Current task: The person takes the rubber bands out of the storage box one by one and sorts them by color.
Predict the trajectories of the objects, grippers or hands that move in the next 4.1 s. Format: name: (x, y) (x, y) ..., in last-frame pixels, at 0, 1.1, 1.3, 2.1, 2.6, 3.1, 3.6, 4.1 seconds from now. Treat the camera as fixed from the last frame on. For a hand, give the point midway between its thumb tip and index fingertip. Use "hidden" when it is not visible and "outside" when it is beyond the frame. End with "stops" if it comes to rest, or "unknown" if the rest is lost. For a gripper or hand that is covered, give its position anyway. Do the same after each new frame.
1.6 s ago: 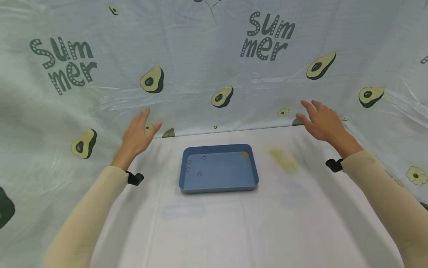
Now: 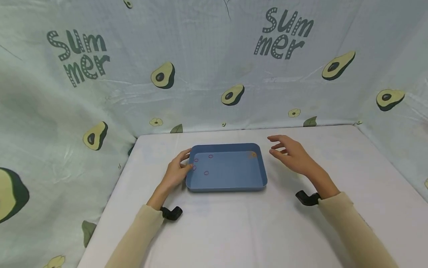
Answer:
small red rubber band: (206, 173) (206, 173) (206, 173) (206, 173) (208, 173) (210, 173) (217, 163) (233, 155)
right hand: (266, 144) (220, 164) (211, 165) (205, 173) (206, 175) (208, 173) (214, 162) (231, 154)

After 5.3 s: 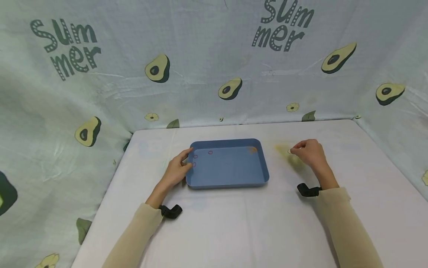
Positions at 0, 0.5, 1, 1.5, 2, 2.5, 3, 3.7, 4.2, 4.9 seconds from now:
small red rubber band: (210, 152) (210, 152) (210, 152) (210, 152) (210, 152) (210, 152) (210, 152) (210, 153) (212, 154) (230, 143)
right hand: (289, 151) (290, 156) (288, 151) (269, 147) (228, 141) (208, 146) (206, 150) (207, 154) (208, 155) (227, 144)

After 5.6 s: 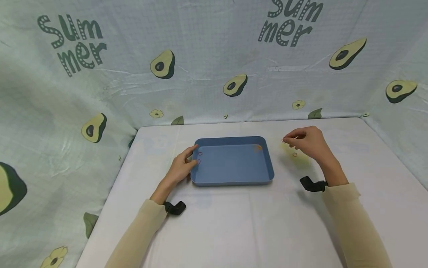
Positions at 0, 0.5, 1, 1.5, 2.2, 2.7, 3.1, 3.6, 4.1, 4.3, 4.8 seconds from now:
small red rubber band: (283, 141) (302, 148) (303, 154) stops
right hand: (280, 140) (298, 145) (300, 152) (299, 153) (300, 153) (296, 149) (283, 147) (259, 145) (218, 145) (209, 145) (199, 151)

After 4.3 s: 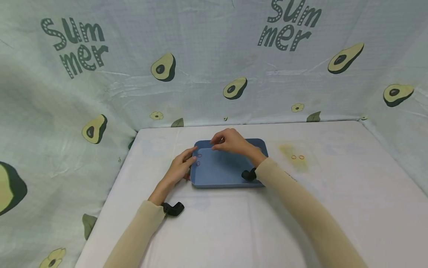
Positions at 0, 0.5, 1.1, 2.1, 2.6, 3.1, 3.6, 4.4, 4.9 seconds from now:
small red rubber band: (199, 156) (199, 156) (200, 155) (206, 154) (222, 146) (254, 142) (284, 148) (307, 155) (308, 157)
right hand: (208, 147) (198, 153) (197, 155) (203, 153) (219, 145) (251, 141) (282, 147) (304, 153) (307, 156)

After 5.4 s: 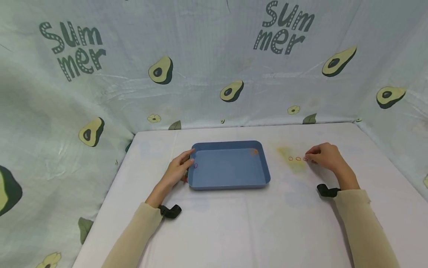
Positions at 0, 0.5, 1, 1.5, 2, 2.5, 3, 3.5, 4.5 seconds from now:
right hand: (303, 157) (301, 153) (296, 152) (294, 152) (281, 154) (250, 153) (211, 154) (196, 158) (194, 165)

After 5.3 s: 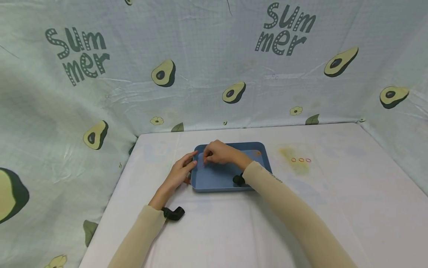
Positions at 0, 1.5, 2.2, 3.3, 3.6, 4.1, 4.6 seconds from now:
small red rubber band: (204, 162) (291, 147) (316, 158) (316, 161) (315, 158) (315, 158) hidden
right hand: (201, 162) (289, 146) (315, 156) (316, 160) (315, 158) (310, 152) (293, 151)

